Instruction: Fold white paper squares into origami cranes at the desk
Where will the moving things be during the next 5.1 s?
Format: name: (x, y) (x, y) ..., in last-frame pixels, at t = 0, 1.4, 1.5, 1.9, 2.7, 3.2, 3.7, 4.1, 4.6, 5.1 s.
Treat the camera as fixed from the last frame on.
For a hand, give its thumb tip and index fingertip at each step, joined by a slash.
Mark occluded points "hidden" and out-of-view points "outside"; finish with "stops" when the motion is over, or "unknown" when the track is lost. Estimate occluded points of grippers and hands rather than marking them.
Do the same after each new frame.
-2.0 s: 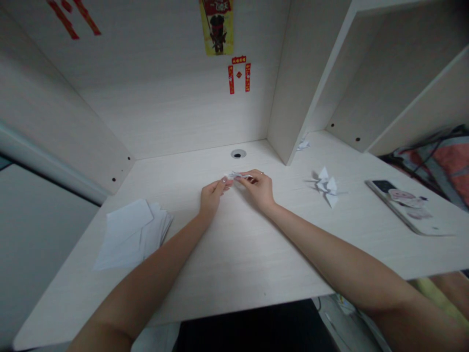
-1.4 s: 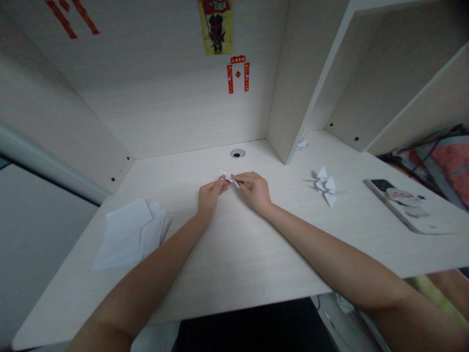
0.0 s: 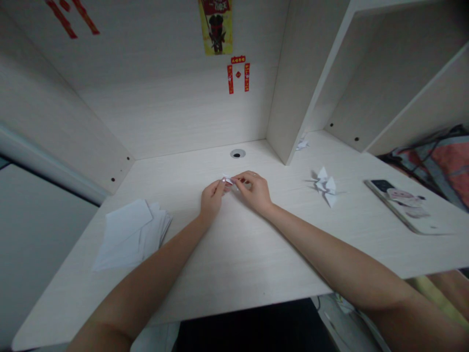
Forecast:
left hand: (225, 180)/(232, 184) (233, 185)/(232, 187) (234, 185)/(232, 187) (235, 186)/(234, 191) (236, 187)/(233, 191) (236, 188)/(233, 191) (236, 188)/(233, 192) (235, 186)/(233, 191) (232, 187)/(230, 175) (226, 183)/(224, 178)
right hand: (235, 180)/(232, 182) (237, 177)/(236, 181) (238, 175)/(237, 181) (239, 173)/(238, 181) (238, 174)/(239, 185) (241, 171)/(244, 182) (242, 170)/(243, 179) (244, 169)/(243, 178) (237, 175)/(238, 182) (242, 169)/(233, 181)

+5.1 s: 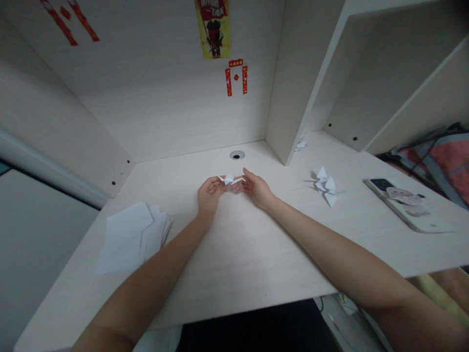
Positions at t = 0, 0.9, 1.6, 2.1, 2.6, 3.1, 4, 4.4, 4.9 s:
white origami crane: (230, 180) (228, 179) (321, 184) (325, 183) (328, 190) (324, 177) (327, 181) stops
left hand: (227, 184)/(224, 179) (225, 182)/(222, 181) (235, 187)/(233, 185) (234, 186)/(232, 184) (234, 186)/(233, 184) (235, 186)/(232, 184) (213, 181)/(219, 180) (200, 188)/(201, 181) (145, 233)/(139, 220)
right hand: (242, 170)/(233, 183) (234, 184)/(236, 172) (334, 190)/(330, 189) (344, 196)/(341, 194) (338, 202)/(332, 198) (335, 190)/(329, 186) (229, 183)/(226, 182) stops

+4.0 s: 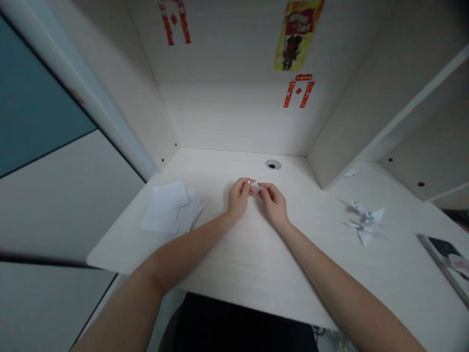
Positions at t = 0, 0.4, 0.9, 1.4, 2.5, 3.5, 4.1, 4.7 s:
white paper square: (170, 198) (170, 198) (169, 199) (199, 176) (250, 185) (251, 186) (260, 186) (257, 187)
left hand: (250, 183)/(254, 183) (235, 185)/(238, 179) (180, 208)/(177, 195) (202, 180)/(198, 172) (252, 184)/(249, 181) (254, 184)/(250, 181) (257, 185)/(257, 185) (254, 185)/(254, 186)
right hand: (262, 189)/(258, 186) (262, 190)/(260, 186) (260, 191)/(258, 186) (256, 194)/(258, 184) (260, 188)/(258, 182) (260, 188)/(260, 180) (274, 184)/(266, 177) (268, 182)/(268, 179)

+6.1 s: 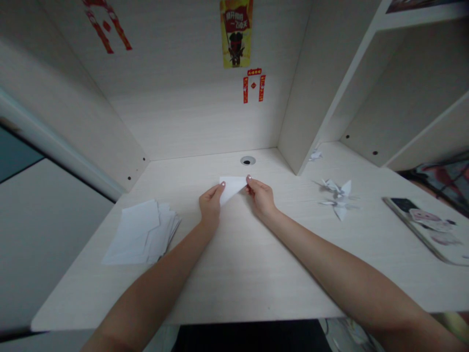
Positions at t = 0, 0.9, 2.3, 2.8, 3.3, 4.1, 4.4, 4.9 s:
left hand: (226, 185)/(227, 185) (224, 185)/(226, 186) (231, 188)/(231, 195) (227, 187)/(230, 189) (226, 186)/(228, 191) (223, 185)/(223, 195) (220, 184)/(221, 195) (230, 186)/(230, 184)
right hand: (248, 177)/(247, 187) (255, 173)/(251, 175) (240, 182)/(239, 185) (235, 187)/(236, 192) (237, 183)/(237, 190) (234, 187)/(240, 201) (232, 191)/(239, 205) (229, 195)/(237, 207)

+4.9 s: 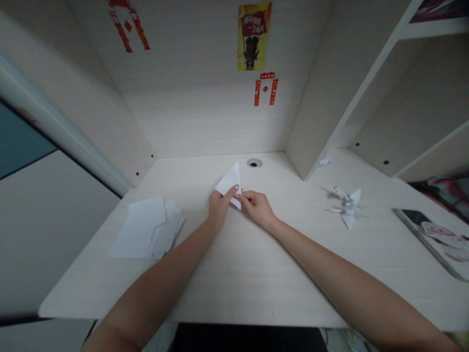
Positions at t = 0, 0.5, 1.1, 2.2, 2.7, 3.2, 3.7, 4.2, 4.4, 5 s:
white paper square: (230, 184) (225, 182) (223, 182) (238, 189) (244, 194) (243, 193) (245, 194) (238, 189) (237, 186) (241, 194)
left hand: (238, 187)/(237, 185) (231, 183)/(233, 186) (229, 183)/(230, 185) (245, 193)/(243, 192) (250, 198)/(248, 198) (250, 198)/(248, 199) (251, 199)/(249, 199) (244, 192)/(243, 191) (241, 191)/(243, 193) (244, 196)/(245, 198)
right hand: (236, 195)/(242, 208) (231, 204)/(232, 215) (230, 212)/(229, 221) (247, 187)/(246, 187) (260, 177)/(257, 180) (257, 179)/(254, 185) (264, 178)/(260, 188) (264, 177)/(257, 180) (250, 184)/(248, 178) (239, 195)/(241, 181)

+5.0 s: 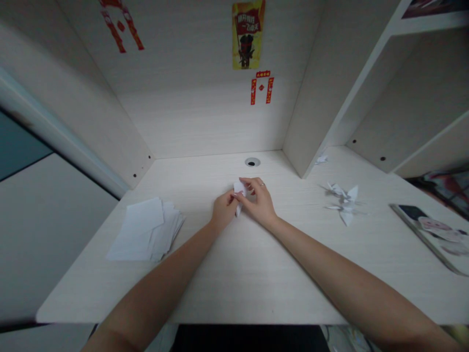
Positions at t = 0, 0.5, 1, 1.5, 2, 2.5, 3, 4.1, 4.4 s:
white paper square: (239, 194) (240, 190) (239, 184) (232, 182) (232, 182) (235, 180) (244, 187) (240, 191) (241, 191)
left hand: (242, 196)/(243, 197) (247, 199)/(246, 185) (234, 186)/(238, 183) (222, 181)/(225, 181) (223, 183)/(223, 180) (224, 184)/(226, 184) (227, 182)/(234, 194) (236, 187)/(235, 185) (237, 187)/(235, 185)
right hand: (237, 194)/(239, 180) (241, 189)/(243, 176) (247, 188)/(246, 175) (248, 193)/(242, 180) (238, 195)/(237, 183) (243, 187)/(244, 189) (247, 183)/(258, 172) (244, 186)/(245, 181) (245, 185)/(246, 180)

